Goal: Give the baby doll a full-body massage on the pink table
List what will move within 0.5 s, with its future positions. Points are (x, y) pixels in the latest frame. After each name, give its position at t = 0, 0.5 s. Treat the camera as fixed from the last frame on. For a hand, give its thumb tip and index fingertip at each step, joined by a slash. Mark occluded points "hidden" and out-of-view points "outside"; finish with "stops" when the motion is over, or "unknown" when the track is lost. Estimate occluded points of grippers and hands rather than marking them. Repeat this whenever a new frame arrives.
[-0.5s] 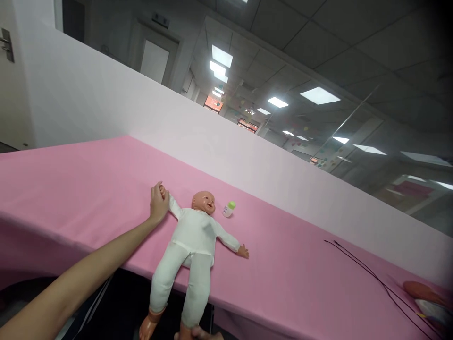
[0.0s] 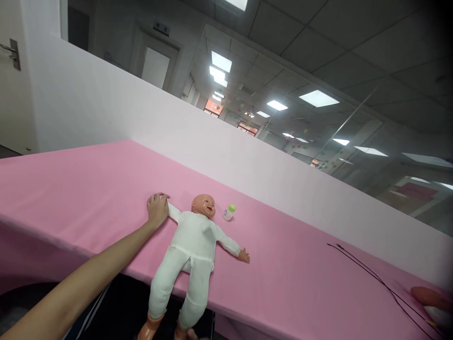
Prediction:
left hand: (165, 200)/(171, 199) (193, 208)/(192, 200)

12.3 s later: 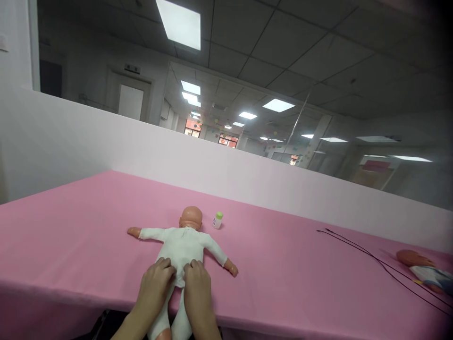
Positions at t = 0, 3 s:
left hand: (174, 280)/(173, 280) (184, 238)/(182, 229)

